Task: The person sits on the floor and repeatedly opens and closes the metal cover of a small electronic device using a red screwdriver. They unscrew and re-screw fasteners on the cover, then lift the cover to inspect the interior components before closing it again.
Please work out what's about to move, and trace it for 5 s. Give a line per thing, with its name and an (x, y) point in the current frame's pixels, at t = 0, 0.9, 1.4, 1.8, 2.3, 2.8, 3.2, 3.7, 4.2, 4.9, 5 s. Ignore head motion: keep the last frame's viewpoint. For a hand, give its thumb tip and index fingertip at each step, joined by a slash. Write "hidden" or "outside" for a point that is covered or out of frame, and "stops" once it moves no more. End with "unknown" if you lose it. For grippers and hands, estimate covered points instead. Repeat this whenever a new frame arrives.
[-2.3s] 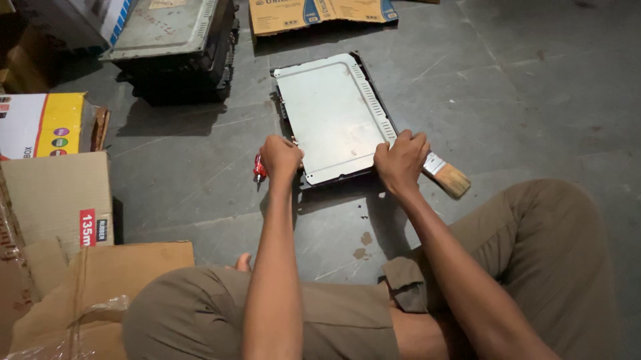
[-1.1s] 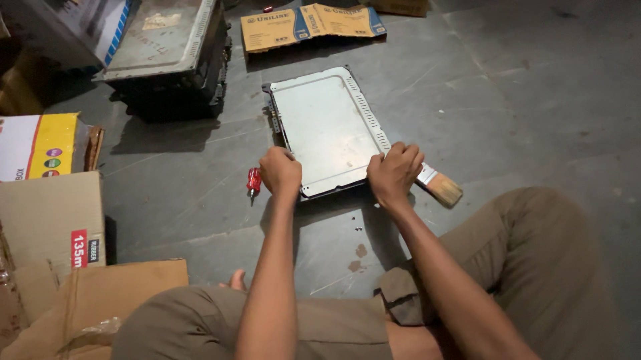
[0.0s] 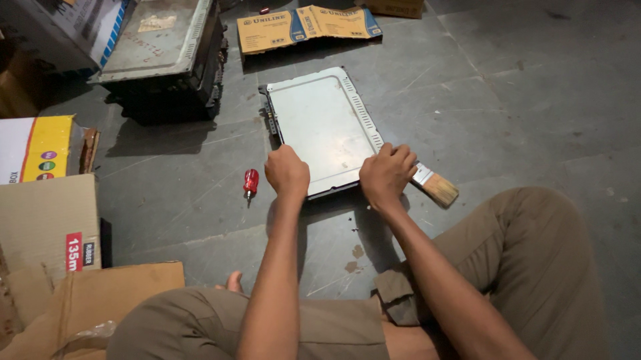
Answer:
light grey vented metal cover: (322, 130) (324, 130) (329, 125) (327, 122) (325, 119) (319, 113) (315, 108) stops
right hand: (375, 157)/(386, 152) (382, 150)/(395, 150) (378, 138)/(390, 138) (374, 128)/(383, 123) (373, 127)/(382, 122) (363, 114)/(367, 93) (352, 114)/(353, 94) (345, 112)/(347, 84) (349, 111)/(352, 86) (355, 112)/(354, 91) (354, 116)/(354, 92)

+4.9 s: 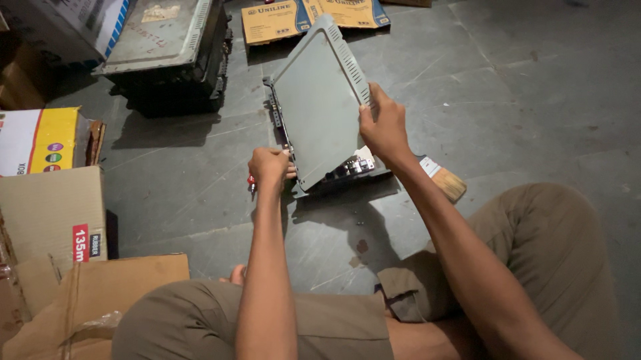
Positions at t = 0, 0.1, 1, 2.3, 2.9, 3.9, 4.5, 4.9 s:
light grey vented metal cover: (319, 103) (317, 100) (327, 113) (321, 120) (326, 113) (327, 108) (326, 106) (320, 101)
left hand: (286, 151)/(288, 154) (288, 152)/(290, 154) (295, 157)/(292, 160) (293, 163)/(289, 140) (305, 167)/(293, 139) stops
right hand: (362, 104)/(361, 82) (360, 108)/(361, 84) (375, 124)/(377, 102) (373, 135)/(377, 118) (382, 122)/(379, 105) (378, 113)/(383, 91) (375, 108)/(383, 84) (367, 101)/(373, 76)

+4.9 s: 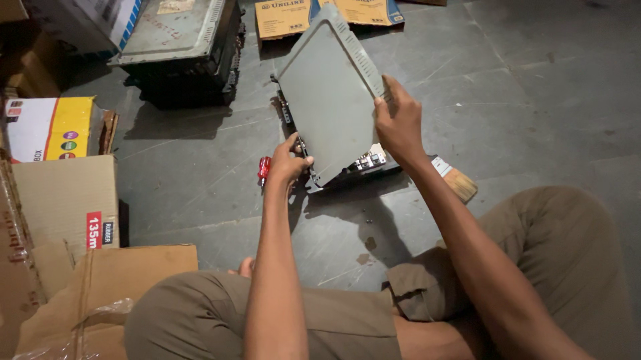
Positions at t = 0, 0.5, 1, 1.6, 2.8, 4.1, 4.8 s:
light grey vented metal cover: (330, 96) (326, 92) (321, 93) (307, 95) (311, 96) (336, 110) (334, 116)
right hand: (378, 98)/(384, 73) (370, 96)/(374, 71) (360, 94)/(362, 66) (341, 98)/(338, 54) (346, 101)/(347, 64) (384, 126)/(387, 103) (385, 133)/(392, 118)

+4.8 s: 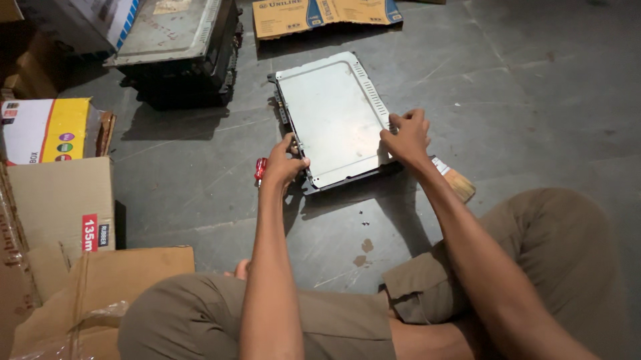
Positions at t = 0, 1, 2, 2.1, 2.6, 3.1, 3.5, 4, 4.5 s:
light grey vented metal cover: (334, 118) (336, 117) (320, 95) (323, 94) (312, 95) (309, 98) (298, 96) (317, 100) (312, 100)
left hand: (308, 163)/(295, 135) (296, 162)/(296, 145) (303, 163)/(299, 143) (304, 164)/(296, 146) stops
right hand: (384, 135)/(391, 120) (394, 125)/(390, 112) (353, 102)/(359, 60) (354, 101)/(360, 58) (344, 99)/(349, 52) (344, 105)/(347, 60) (327, 105)/(322, 62) (352, 104)/(358, 67) (346, 103)/(352, 61)

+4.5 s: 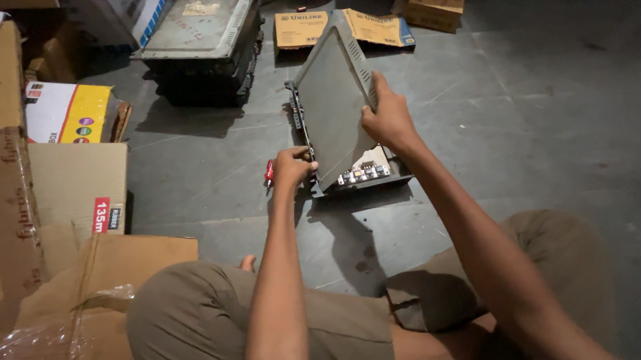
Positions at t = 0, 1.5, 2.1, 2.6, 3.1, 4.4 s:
light grey vented metal cover: (335, 102) (348, 118) (349, 121) (345, 102) (343, 102) (351, 118)
right hand: (366, 108)/(376, 69) (389, 134)/(391, 109) (389, 138)/(394, 122) (382, 110)/(391, 72) (379, 111)/(386, 71) (393, 138)/(394, 113)

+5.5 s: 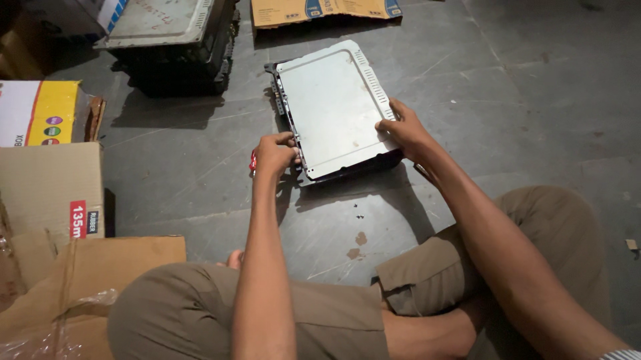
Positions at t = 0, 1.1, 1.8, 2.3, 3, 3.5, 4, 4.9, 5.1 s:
left hand: (295, 151)/(293, 134) (303, 153)/(294, 142) (302, 153)/(292, 147) (302, 154)/(292, 139) (303, 153)/(294, 142) (305, 152)/(294, 145) (279, 109)/(271, 95) (286, 112)/(276, 95) (287, 109)/(277, 92)
right hand: (378, 126)/(379, 101) (368, 131)/(388, 111) (373, 121)/(381, 106) (378, 124)/(384, 108) (379, 122)/(385, 107) (377, 116)/(385, 97) (376, 123)/(382, 106) (370, 118)/(374, 100) (369, 114)/(372, 94)

